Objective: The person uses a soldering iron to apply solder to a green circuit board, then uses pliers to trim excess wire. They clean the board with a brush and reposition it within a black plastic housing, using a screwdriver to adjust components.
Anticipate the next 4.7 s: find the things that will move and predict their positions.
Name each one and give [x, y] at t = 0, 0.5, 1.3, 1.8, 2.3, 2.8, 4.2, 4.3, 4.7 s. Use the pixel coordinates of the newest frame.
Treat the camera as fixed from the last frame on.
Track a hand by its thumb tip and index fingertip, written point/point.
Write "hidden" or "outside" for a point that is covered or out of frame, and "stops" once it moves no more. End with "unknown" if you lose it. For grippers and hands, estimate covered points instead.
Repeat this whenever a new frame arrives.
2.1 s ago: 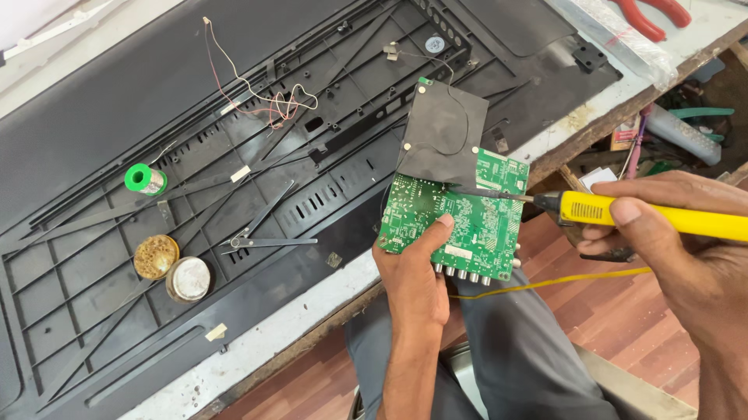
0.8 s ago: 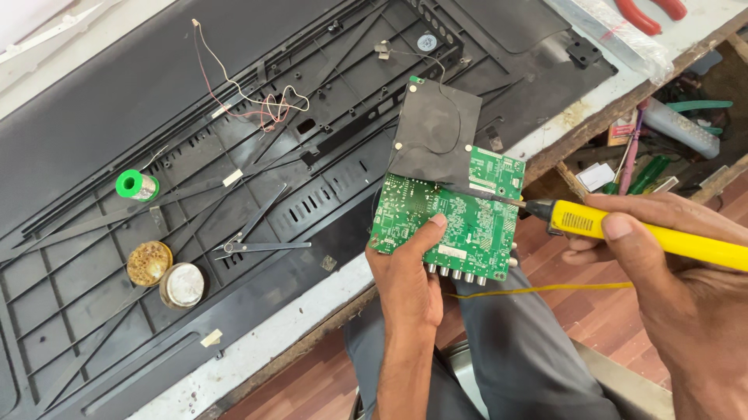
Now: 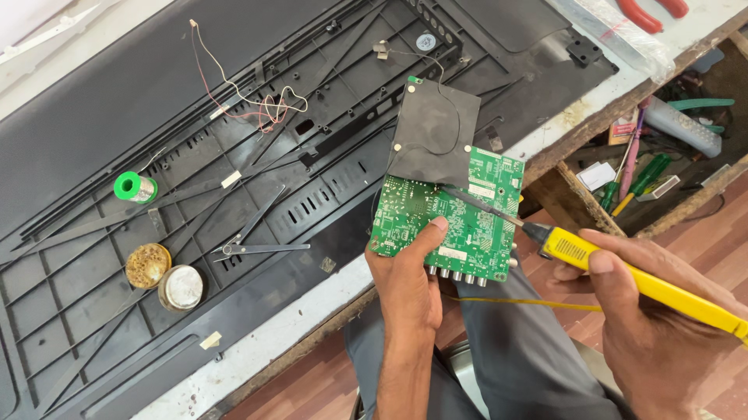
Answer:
yellow soldering iron: [579, 252] [578, 251] [577, 252] [578, 251] [582, 253] [586, 258] [578, 216] stops
right hand: [601, 252]/[593, 231] [601, 246]/[590, 232] [601, 249]/[587, 235] [603, 250]/[591, 236] [605, 249]/[591, 234] [611, 250]/[599, 240] [599, 204]/[585, 193] stops

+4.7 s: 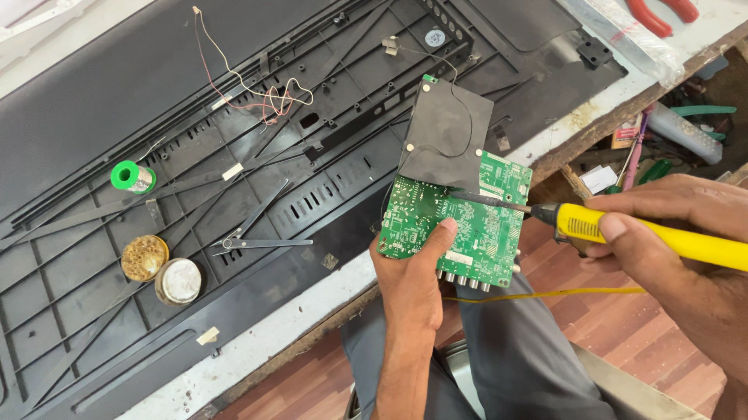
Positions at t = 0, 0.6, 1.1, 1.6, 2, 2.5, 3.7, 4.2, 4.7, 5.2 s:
green circuit board with black cover sheet: [452, 196] [453, 196] [454, 196] [455, 197] [457, 198] [454, 198] [557, 203] [562, 218] [451, 229] [447, 222]
yellow soldering iron: [593, 225] [592, 230] [593, 233] [597, 239] [597, 246] [585, 264] outside outside [655, 328] [588, 305]
left hand: [450, 224]/[440, 211] [447, 222]/[437, 206] [447, 220]/[435, 205] [449, 220]/[437, 203] [448, 221]/[436, 203] [445, 221]/[434, 204] [588, 283]/[561, 242] [586, 294]/[550, 264] [449, 254]/[425, 237] [443, 251]/[414, 233]
right hand: [615, 214]/[599, 198] [615, 221]/[599, 204] [615, 226]/[601, 209] [622, 233]/[607, 214] [621, 240]/[611, 221] [604, 259]/[602, 241] outside outside [699, 342]/[683, 323] [613, 306]/[600, 290]

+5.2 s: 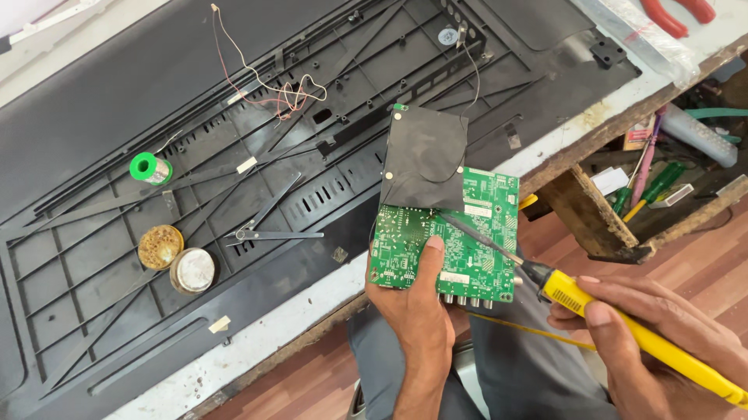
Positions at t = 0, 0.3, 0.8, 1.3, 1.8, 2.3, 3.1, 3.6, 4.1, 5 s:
yellow soldering iron: [576, 297] [567, 287] [565, 274] [578, 264] [579, 263] [576, 265] [576, 272] [573, 268] [571, 265] [574, 243]
left hand: [437, 243]/[410, 226] [434, 241]/[414, 230] [433, 238]/[424, 234] [433, 236]/[426, 232] [436, 240]/[422, 228] [436, 246]/[418, 224] stops
right hand: [600, 298]/[588, 283] [589, 288]/[578, 273] [588, 279]/[576, 260] [606, 267]/[585, 254] [607, 262]/[583, 248] [605, 263]/[582, 253] [604, 269]/[582, 255] [604, 267]/[580, 255] [599, 258]/[578, 244] [596, 237]/[580, 220]

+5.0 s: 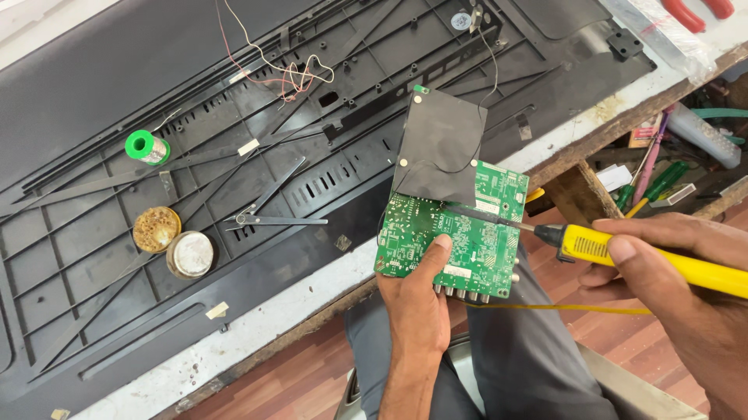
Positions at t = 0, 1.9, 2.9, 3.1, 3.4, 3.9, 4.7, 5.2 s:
green circuit board with black cover sheet: [451, 205] [415, 230] [417, 233] [415, 244] [414, 246] [410, 241] [442, 200] [443, 193]
yellow soldering iron: [597, 247] outside hidden hidden hidden hidden hidden hidden
small metal wire cutter pliers: [267, 211] hidden [231, 262] [229, 259] [193, 242] [461, 259] [469, 253] [466, 248]
left hand: [445, 242]/[428, 219] [369, 205]/[311, 187] [370, 246]/[322, 230] [367, 249]/[323, 231] [379, 243]/[360, 220] [391, 229]/[367, 219] [423, 215]/[395, 225] [425, 209]/[399, 220]
right hand: [622, 243]/[604, 224] outside [275, 289]/[210, 250] [268, 266]/[234, 245] [217, 258]/[191, 236] [445, 296]/[461, 257] [456, 259]/[476, 235] [454, 254]/[474, 226]

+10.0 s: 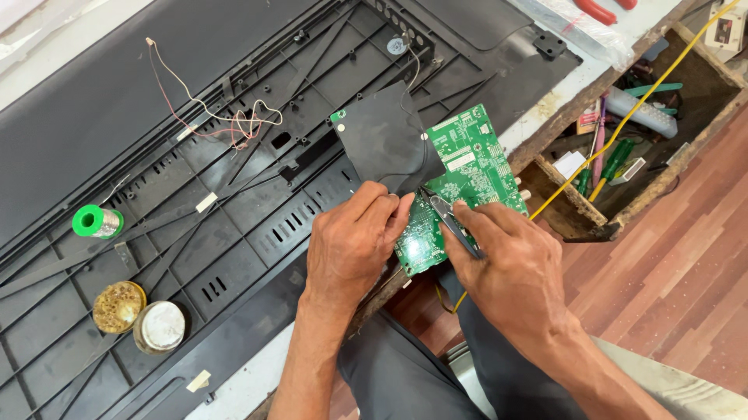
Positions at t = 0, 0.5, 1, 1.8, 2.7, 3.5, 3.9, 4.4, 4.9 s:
green circuit board with black cover sheet: [424, 178] [437, 180] [445, 217] [463, 219] [377, 241] [370, 217] [366, 212] [363, 296] [428, 280]
small metal wire cutter pliers: [452, 224] [574, 189] [553, 56] [501, 15] stops
left hand: [413, 199]/[392, 210] [420, 200]/[399, 206] [419, 243]/[389, 223] [405, 246]/[368, 210] [309, 197]/[287, 165] [333, 245]/[333, 190] [332, 236]/[303, 167] [330, 288]/[292, 235] [358, 290]/[320, 277]
right hand: [445, 231]/[457, 208] [578, 217]/[591, 196] [550, 68]/[571, 35] [503, 147]/[500, 117] [378, 237]/[378, 197] [376, 190]/[372, 171] [366, 222]/[358, 196] [373, 271]/[367, 226] [467, 239]/[477, 188]

